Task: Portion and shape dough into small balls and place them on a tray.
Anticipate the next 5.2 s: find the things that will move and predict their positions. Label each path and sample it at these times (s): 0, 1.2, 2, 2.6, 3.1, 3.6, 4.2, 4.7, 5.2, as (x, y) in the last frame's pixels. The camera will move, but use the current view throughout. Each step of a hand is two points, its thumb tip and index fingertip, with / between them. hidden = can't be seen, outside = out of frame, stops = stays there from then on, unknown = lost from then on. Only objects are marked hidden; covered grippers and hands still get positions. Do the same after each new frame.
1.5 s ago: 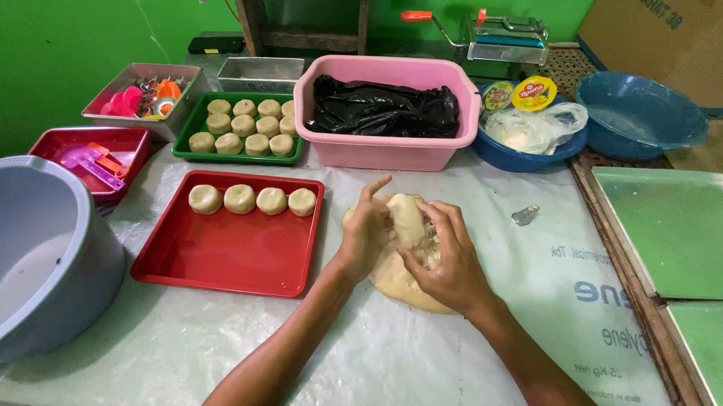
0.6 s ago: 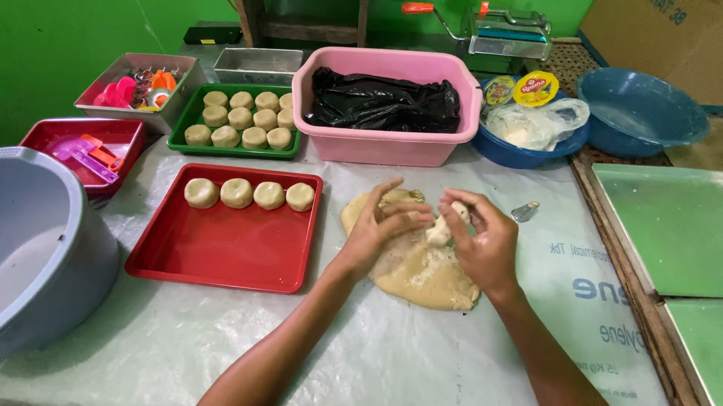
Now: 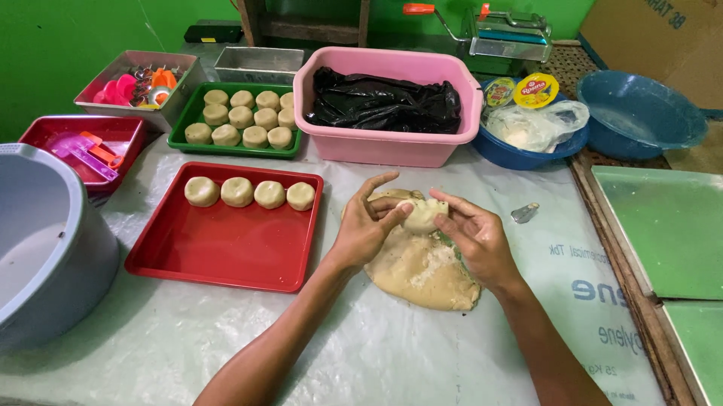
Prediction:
small piece of dough: (424, 214) (432, 220) (438, 228) (430, 228) (423, 244) (412, 227) (420, 224) (424, 222) (429, 223)
left hand: (410, 208)/(394, 172) (424, 221)/(398, 175) (416, 220)/(405, 173) (408, 204)/(405, 181) (426, 235)/(417, 193) (415, 214)/(395, 180) (414, 215)/(402, 182) (418, 211)/(411, 185) (426, 219)/(410, 188)
right hand: (437, 221)/(432, 193) (429, 240)/(434, 255) (444, 227)/(447, 260) (437, 214)/(443, 251) (443, 214)/(449, 251) (425, 234)/(426, 253) (420, 233)/(424, 242) (415, 236)/(418, 226) (419, 229)/(427, 230)

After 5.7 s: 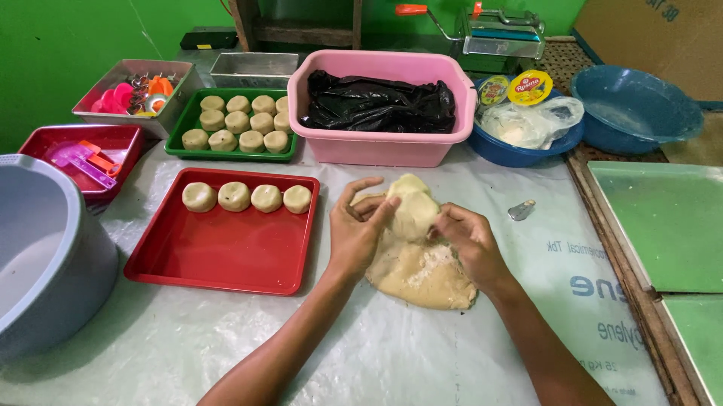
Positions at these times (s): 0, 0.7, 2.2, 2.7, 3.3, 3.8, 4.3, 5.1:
small piece of dough: (411, 208) (408, 225) (420, 225) (426, 223) (440, 234) (468, 227) (463, 236) (483, 236)
left hand: (397, 200)/(379, 180) (411, 217)/(381, 175) (399, 202)/(402, 193) (433, 241)/(421, 209) (431, 245)/(421, 177) (429, 237)/(411, 176) (416, 238)/(408, 184) (414, 226)/(406, 191)
right hand: (439, 217)/(428, 225) (410, 239)/(418, 257) (419, 227)/(416, 197) (432, 224)/(436, 206) (428, 231)/(433, 203) (455, 199)/(450, 197) (472, 203)/(450, 225) (488, 198)/(478, 241)

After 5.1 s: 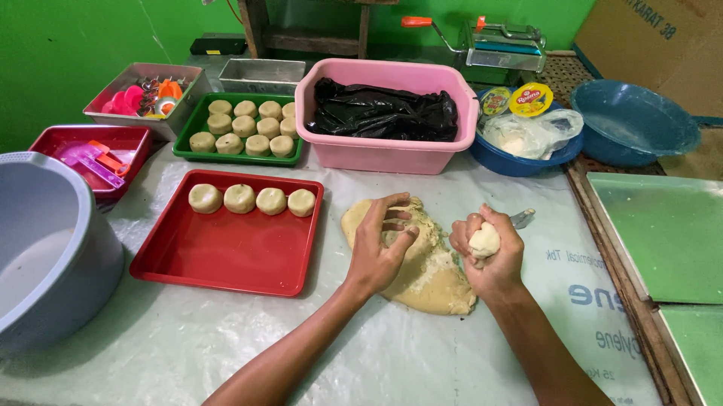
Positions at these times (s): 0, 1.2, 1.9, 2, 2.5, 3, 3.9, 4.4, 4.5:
small piece of dough: (483, 241) (393, 236) (431, 251) (433, 246) (469, 249) (394, 248) (398, 229) (411, 236) (425, 248)
left hand: (416, 231)/(408, 196) (408, 214)/(410, 206) (388, 207)/(414, 197) (398, 219)/(417, 204) (394, 212)/(411, 197) (402, 211)/(407, 195) (412, 213)/(418, 206) (376, 196)/(400, 189) (369, 205)/(403, 210)
right hand: (489, 204)/(479, 247) (426, 236)/(430, 212) (404, 253)/(413, 222) (412, 244)/(416, 233) (435, 227)/(454, 255) (395, 267)/(396, 228) (419, 252)/(422, 223) (401, 257)/(411, 214) (396, 262)/(406, 217)

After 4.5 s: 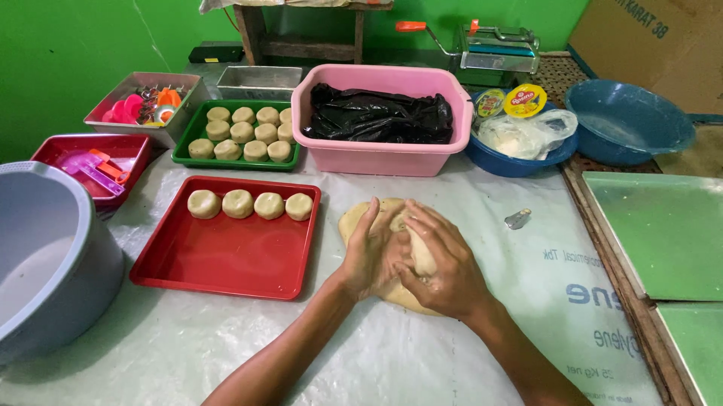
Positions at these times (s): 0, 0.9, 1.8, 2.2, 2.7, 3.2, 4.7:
small piece of dough: (421, 249) (433, 233) (392, 244) (394, 248) (420, 247) (471, 247) (427, 261)
left hand: (367, 207)/(401, 212) (393, 202)/(405, 202) (403, 211)/(409, 214) (404, 209)/(414, 224) (399, 214)/(409, 199) (372, 204)/(401, 199) (437, 283)/(394, 201)
right hand: (394, 263)/(403, 219) (445, 240)/(428, 213) (415, 242)/(423, 213) (418, 243)/(418, 227) (399, 256)/(409, 212) (443, 227)/(440, 235) (464, 208)/(434, 181)

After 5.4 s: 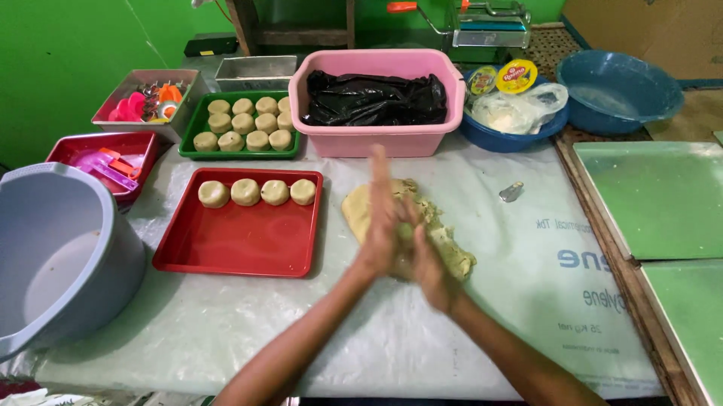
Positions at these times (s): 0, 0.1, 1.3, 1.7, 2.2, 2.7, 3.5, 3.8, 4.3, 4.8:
small piece of dough: (403, 233) (394, 235) (419, 232) (396, 230) (412, 236) (424, 237) (426, 234) (425, 238) (438, 250) (406, 241)
left hand: (400, 205)/(385, 152) (376, 188)/(366, 145) (416, 208)/(393, 156) (395, 182)/(377, 128) (404, 205)/(394, 142) (406, 240)/(406, 170) (402, 216)/(407, 135) (421, 208)/(404, 141) (433, 288)/(431, 199) (391, 206)/(384, 151)
right hand: (420, 222)/(404, 190) (400, 252)/(396, 202) (448, 211)/(423, 167) (416, 237)/(406, 191) (450, 213)/(419, 176) (450, 194)/(427, 157) (449, 202)/(421, 169) (459, 213)/(425, 182) (473, 182)/(437, 152) (430, 215)/(396, 191)

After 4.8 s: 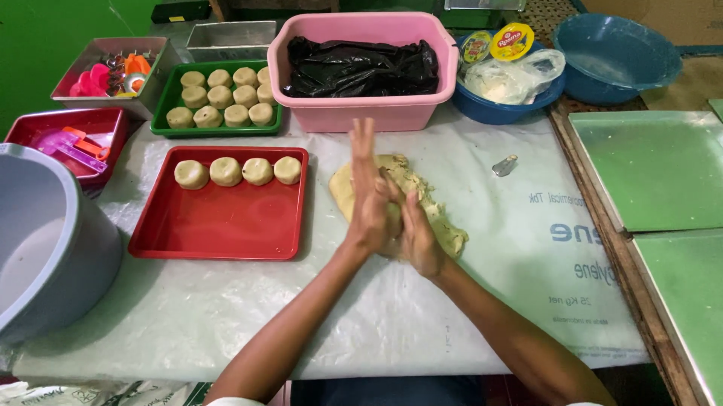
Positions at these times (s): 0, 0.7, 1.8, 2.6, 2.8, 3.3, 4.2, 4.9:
small piece of dough: (393, 217) (375, 204) (401, 202) (395, 206) (392, 209) (406, 206) (402, 208) (392, 201)
left hand: (376, 179)/(368, 121) (362, 160)/(366, 150) (405, 214)/(384, 158) (403, 206)/(375, 152) (402, 212)/(367, 144) (412, 208)/(385, 160) (411, 215)/(380, 159) (398, 195)/(372, 158)
right hand: (418, 189)/(382, 165) (372, 230)/(376, 175) (386, 210)/(396, 188) (375, 227)/(380, 177) (378, 230)/(378, 168) (388, 215)/(398, 193) (379, 219)/(382, 177) (380, 221)/(379, 178)

